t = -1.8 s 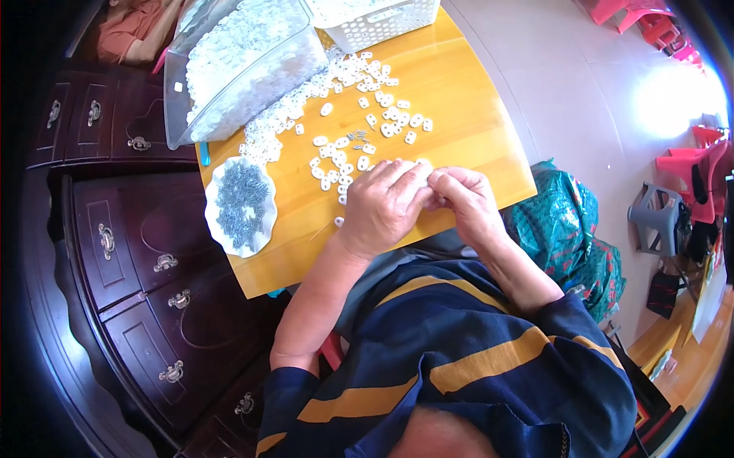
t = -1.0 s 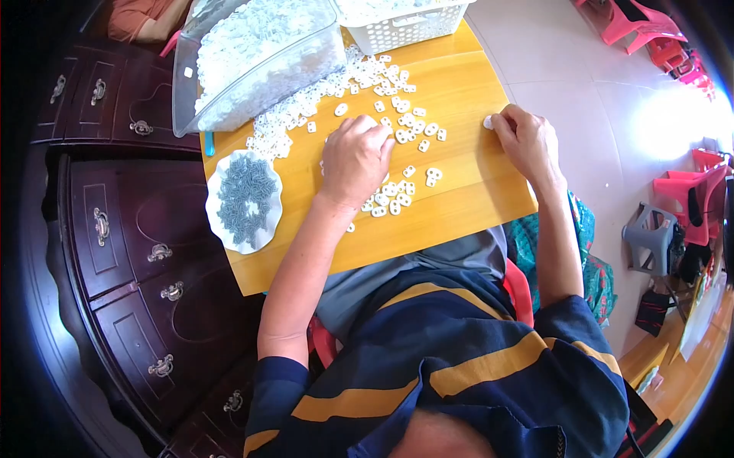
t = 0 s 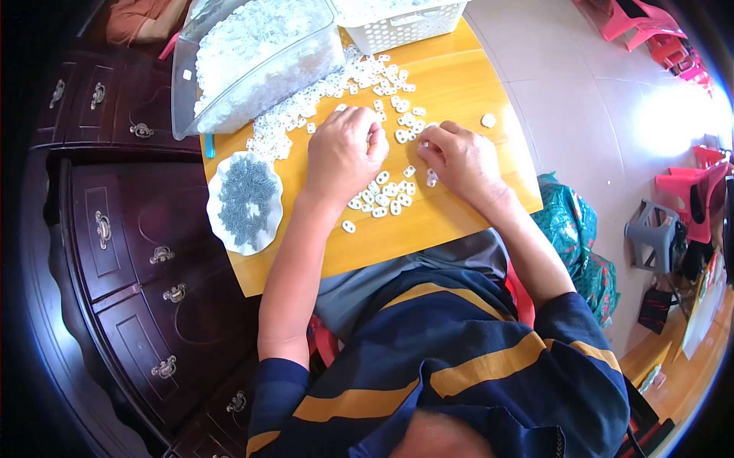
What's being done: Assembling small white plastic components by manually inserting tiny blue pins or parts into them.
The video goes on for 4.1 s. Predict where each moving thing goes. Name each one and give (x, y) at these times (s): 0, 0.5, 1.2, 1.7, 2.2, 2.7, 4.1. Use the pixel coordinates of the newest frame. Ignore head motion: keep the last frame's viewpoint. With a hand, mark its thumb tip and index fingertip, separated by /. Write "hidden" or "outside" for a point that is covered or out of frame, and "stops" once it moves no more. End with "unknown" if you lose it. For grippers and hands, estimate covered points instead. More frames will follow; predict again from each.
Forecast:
small white two-hole insert: (423, 145) (429, 171) (428, 182) (424, 188) (424, 189) (424, 190) (445, 170)
tiny metal pins: hidden (398, 173) (424, 185) (421, 187) (419, 185) (420, 185) hidden
left hand: (376, 132)/(371, 132) (390, 178)/(392, 173) (419, 190)/(421, 183) (417, 188)/(418, 184) (413, 185)/(412, 173) (413, 185)/(415, 172) (418, 130)/(414, 125)
right hand: (425, 149)/(429, 143) (431, 170)/(438, 169) (432, 184)/(432, 177) (428, 189)/(424, 188) (431, 182)/(424, 190) (429, 184)/(422, 192) (452, 166)/(441, 177)

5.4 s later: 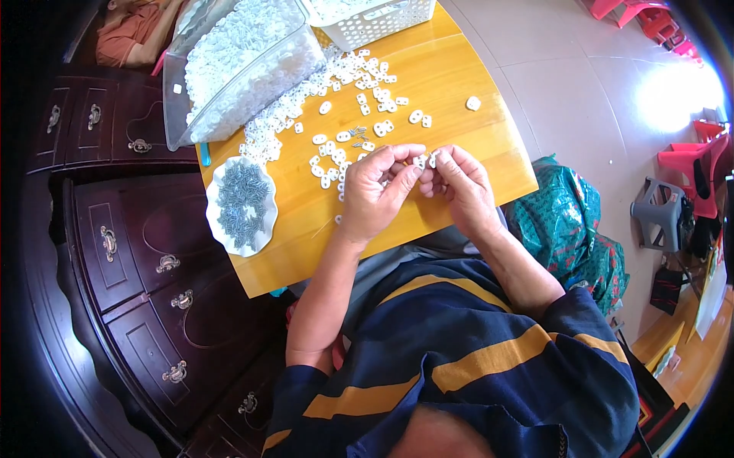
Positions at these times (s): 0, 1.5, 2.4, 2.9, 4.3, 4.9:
small white two-hole insert: (434, 159) (422, 165) (421, 163) (418, 165) (419, 173) hidden
white oval two-hole shell: (420, 161) (417, 164) (417, 160) (415, 166) (417, 171) (460, 156)
left hand: (416, 166)/(420, 152) (412, 164)/(423, 151) (415, 163)/(421, 150) (420, 183)/(423, 154) (422, 178)/(425, 163) (363, 167)/(358, 159)
right hand: (441, 155)/(432, 164) (430, 161)/(420, 167) (429, 161)/(421, 165) (422, 167)/(415, 172) (431, 165)/(416, 176) (468, 150)/(470, 158)

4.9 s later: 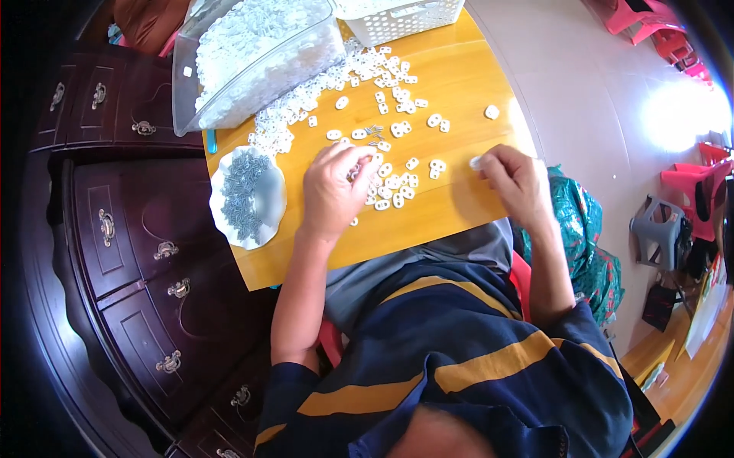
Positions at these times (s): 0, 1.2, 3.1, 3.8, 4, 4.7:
white oval two-hole shell: (476, 164) (505, 135) stops
left hand: (377, 167)/(373, 158) (383, 141)/(384, 142) (409, 194)/(397, 194) (382, 196)/(380, 197) (379, 196)/(378, 200) (367, 219)/(369, 227)
right hand: (483, 159)/(484, 166) (631, 370)/(617, 367) (421, 190)/(417, 199) (395, 195)/(398, 197) (390, 195)/(393, 197) (392, 202)/(394, 204)

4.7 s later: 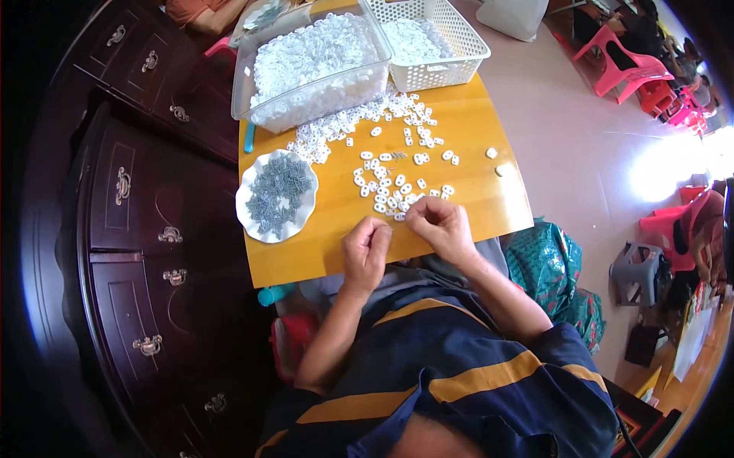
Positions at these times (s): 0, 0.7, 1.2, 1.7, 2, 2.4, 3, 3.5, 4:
small white two-hole insert: (455, 160) (455, 160) (455, 160) (446, 155) (446, 183) (445, 229) (441, 224) stops
left hand: (387, 228)/(386, 236) (401, 250)/(400, 253) (404, 251)/(401, 254) (404, 251)/(401, 254) (407, 249)/(404, 251) (434, 234)/(432, 238) (428, 229)/(426, 231) stops
right hand: (410, 216)/(411, 218) (452, 155)/(453, 151) (458, 162)/(463, 159) (448, 160)/(449, 153) (452, 172)/(457, 170) (441, 238)/(444, 232) (441, 227)/(439, 228) stops

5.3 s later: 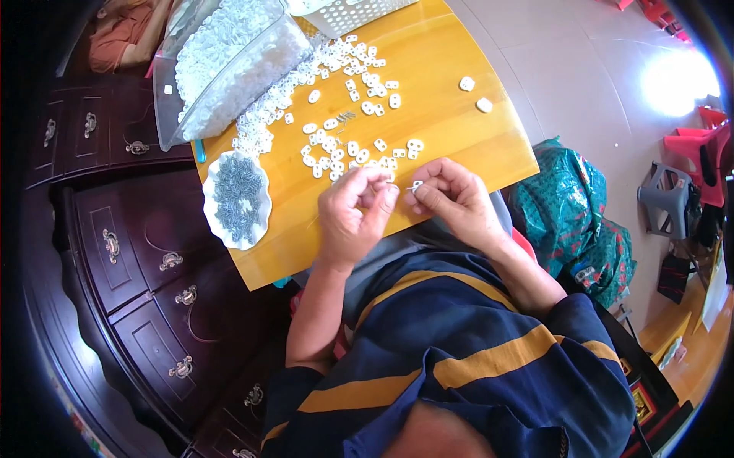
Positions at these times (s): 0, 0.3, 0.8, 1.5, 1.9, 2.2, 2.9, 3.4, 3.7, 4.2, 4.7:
white oval two-hole shell: (367, 108) (367, 108) (380, 126) (401, 156) (410, 174) (414, 177) (421, 179) (426, 172) (425, 172) (423, 173) (421, 177)
tiny metal pins: (408, 189) (419, 180) (418, 179) (418, 179) (420, 180) (422, 179) hidden hidden hidden hidden hidden
left hand: (390, 185)/(387, 177) (357, 122)/(357, 107) (369, 108)/(362, 106) (395, 152)/(399, 152) (404, 169)/(407, 162) (407, 175)/(411, 163) (418, 175)/(421, 170) (427, 189)/(423, 158) (427, 184)/(425, 159) (424, 184)/(423, 161) (431, 189)/(427, 165)
right hand: (419, 189)/(414, 184) (434, 175)/(427, 170) (432, 174)/(425, 171) (433, 175)/(424, 170) (433, 176)/(426, 172) (435, 175)/(428, 174) (435, 176)/(428, 175) (435, 169)/(424, 173) (437, 167)/(427, 170) (438, 166)/(426, 174) (439, 169)/(427, 178)

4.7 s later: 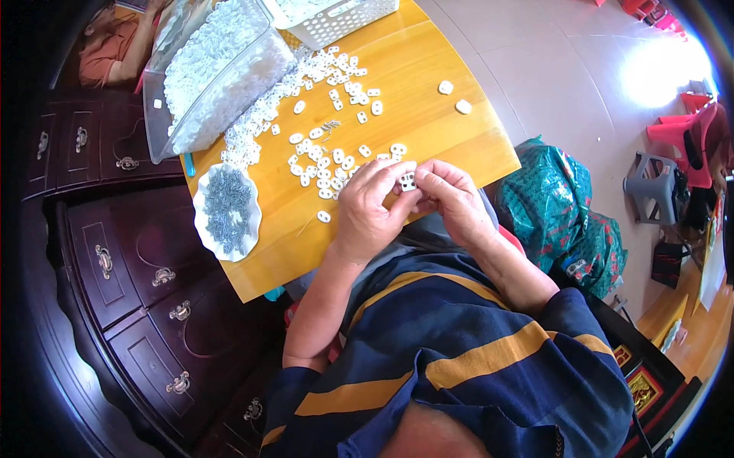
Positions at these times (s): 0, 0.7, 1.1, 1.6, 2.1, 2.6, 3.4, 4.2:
white oval two-hole shell: (406, 179) (407, 182) (410, 184) (412, 184) (412, 188) (409, 184) (473, 141) hidden
left hand: (416, 190)/(412, 167) (417, 194)/(414, 174) (415, 190)/(414, 173) (419, 191)/(417, 175) (421, 192)/(416, 177) (415, 187)/(414, 171) (338, 125)/(337, 122) (336, 124)/(335, 119)

